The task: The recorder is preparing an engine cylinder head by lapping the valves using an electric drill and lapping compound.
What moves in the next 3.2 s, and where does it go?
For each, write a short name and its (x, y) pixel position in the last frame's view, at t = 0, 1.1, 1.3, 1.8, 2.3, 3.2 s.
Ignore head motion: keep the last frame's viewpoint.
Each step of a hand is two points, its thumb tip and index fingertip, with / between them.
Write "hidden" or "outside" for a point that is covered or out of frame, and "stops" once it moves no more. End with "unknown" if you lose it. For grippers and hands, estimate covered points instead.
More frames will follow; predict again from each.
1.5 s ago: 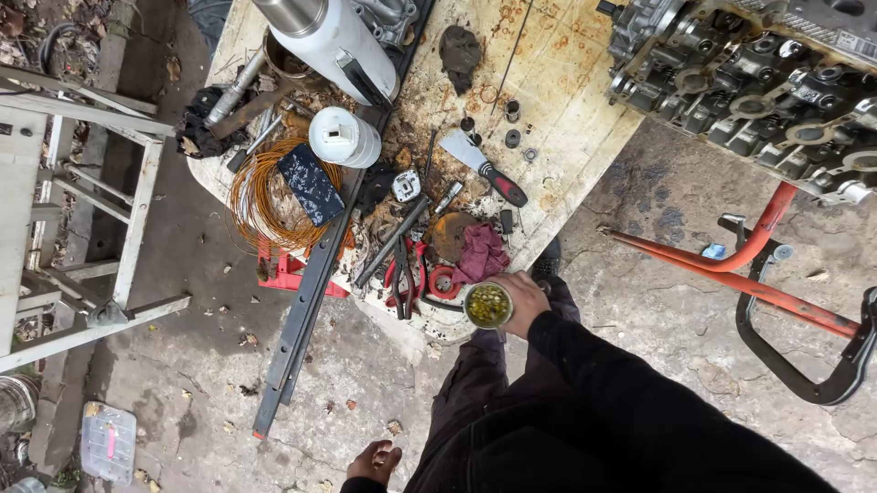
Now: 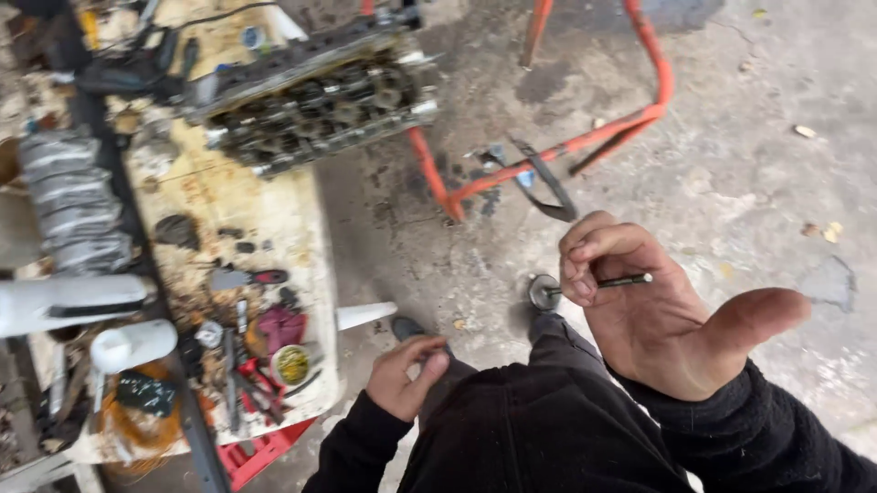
steel engine valve: (582, 286) (844, 64) outside outside outside outside
left hand: (443, 358)/(444, 340) (784, 131)/(786, 95) (826, 99)/(816, 65) outside (793, 94)/(748, 104) outside
right hand: (809, 297)/(580, 267) (874, 41)/(859, 39) outside outside outside outside

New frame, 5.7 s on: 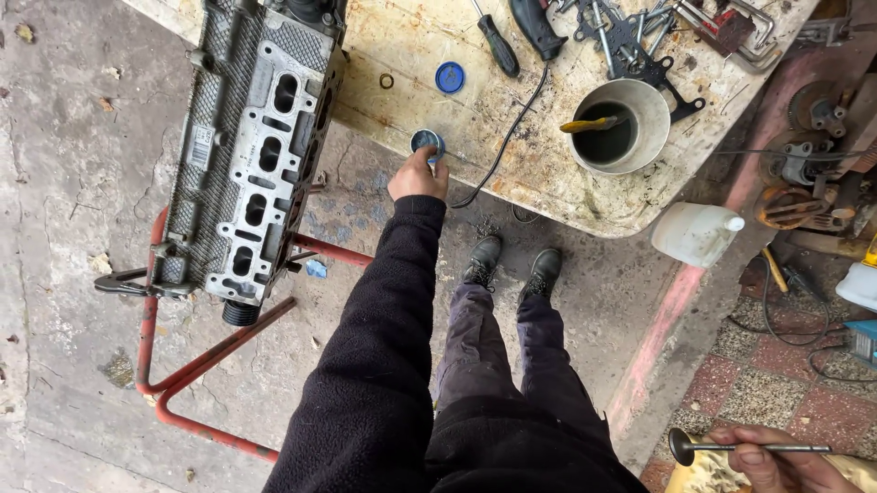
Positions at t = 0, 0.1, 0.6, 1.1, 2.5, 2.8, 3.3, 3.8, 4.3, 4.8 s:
steel engine valve: (740, 446) (737, 440) (787, 410) (828, 430) outside outside outside outside outside outside
left hand: (440, 158)/(433, 151) (443, 163)/(438, 154) (605, 481)/(654, 387) outside/(712, 434) outside/(765, 439) outside/(781, 462) outside outside/(788, 489) outside (668, 443)/(784, 482)
right hand: (847, 447)/(834, 433) (805, 438)/(795, 425) (801, 412)/(798, 398) (826, 425)/(839, 413) (861, 435)/outside (876, 434)/outside outside outside outside outside

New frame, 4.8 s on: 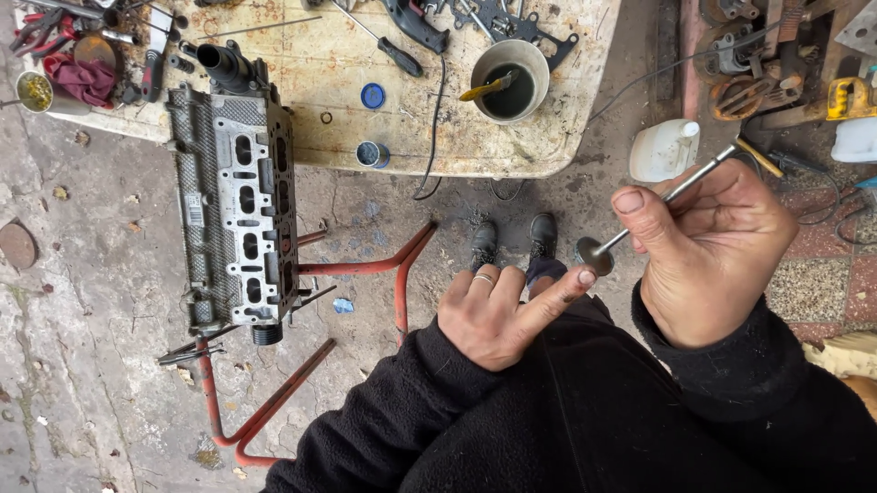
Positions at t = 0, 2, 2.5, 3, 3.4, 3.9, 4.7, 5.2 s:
steel engine valve: (655, 207) (671, 298) (702, 320) (713, 333) (690, 312) (655, 281) (651, 254) (704, 246)
small lapping compound jar: (371, 155) (371, 155) (371, 155) hidden hidden hidden (367, 165) (458, 155)
round blue jar lid: (373, 96) (350, 138) (355, 151) hidden hidden hidden (363, 162) (457, 150)
left hand: (540, 288)/(588, 270) (359, 144)/(330, 118) (366, 169)/(326, 144) (394, 149)/(369, 126) (387, 152)/(369, 130) (387, 159)/(371, 130) (378, 175)/(356, 140) (558, 167)/(574, 124)
right hand: (629, 194)/(659, 193) (680, 273)/(683, 290) (710, 295)/(719, 312) (716, 309)/(731, 325) (697, 294)/(698, 304) (659, 266)/(676, 274) (647, 250)/(663, 248) (702, 245)/(714, 240)

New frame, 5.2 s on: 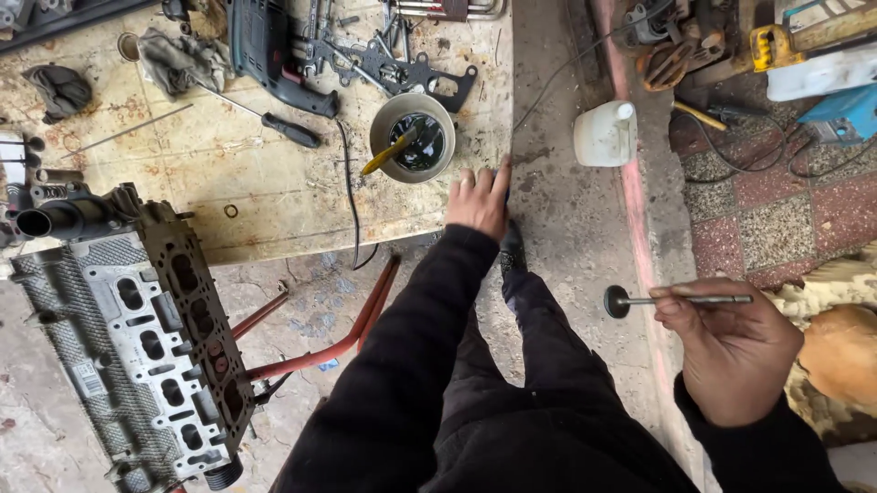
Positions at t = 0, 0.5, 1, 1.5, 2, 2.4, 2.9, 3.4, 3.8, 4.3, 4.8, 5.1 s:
steel engine valve: (671, 300) (586, 204) (433, 152) (427, 153) (424, 151) (426, 149) (445, 142) (459, 146) (512, 180) (498, 173) (558, 211) (588, 230)
small lapping compound jar: (389, 209) (492, 173) stops
round blue jar lid: (385, 210) (496, 172) stops
dark corded electric drill: (267, 52) (267, 52) (267, 52) (267, 52) (267, 52) (267, 52) (267, 52) (267, 52) (267, 52) (267, 52) (258, 26) (249, 12)
left hand: (499, 202)/(503, 156) (470, 233)/(445, 200) (406, 351)/(380, 330) (407, 371)/(381, 351) (399, 381)/(377, 364) (390, 398)/(368, 378) (389, 399)/(366, 383) (216, 108)/(189, 103) (196, 73)/(189, 77) (234, 58)/(208, 83) (280, 40)/(261, 75) (262, 36)/(270, 56)
right hand: (670, 299)/(681, 290) (583, 204)/(590, 193) (431, 156)/(428, 145) (430, 157)/(426, 151) (435, 152)/(429, 146) (442, 152)/(435, 149) (458, 144)/(455, 134) (470, 152)/(471, 136) (521, 186)/(524, 185) (509, 174)/(516, 171) (572, 217)/(576, 215) (608, 236)/(608, 235)

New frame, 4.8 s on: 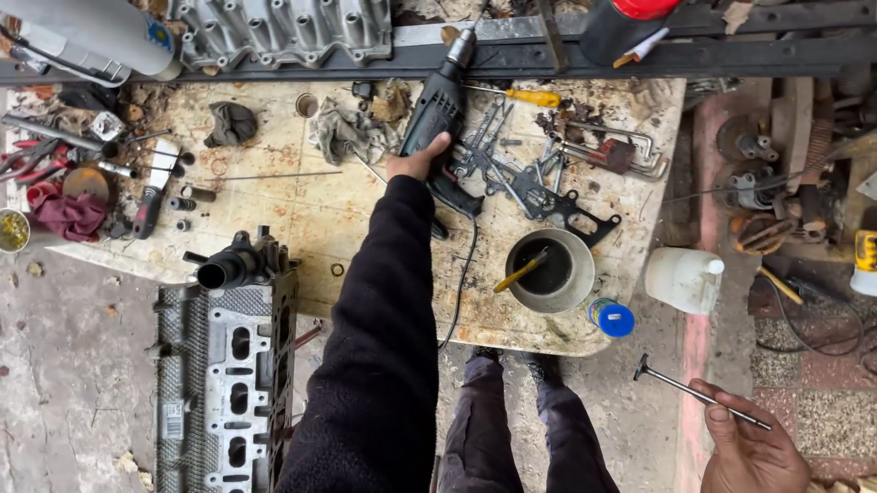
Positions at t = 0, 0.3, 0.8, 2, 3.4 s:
steel engine valve: (699, 394) (714, 415) (745, 435) outside outside
dark corded electric drill: (436, 123) (437, 114) (438, 127) outside hidden
left hand: (444, 135)/(404, 150) (433, 130)/(422, 140) (435, 155)/(438, 153) outside outside
right hand: (717, 409)/(721, 407) (740, 432)/(738, 429) (765, 451)/(764, 445) outside outside

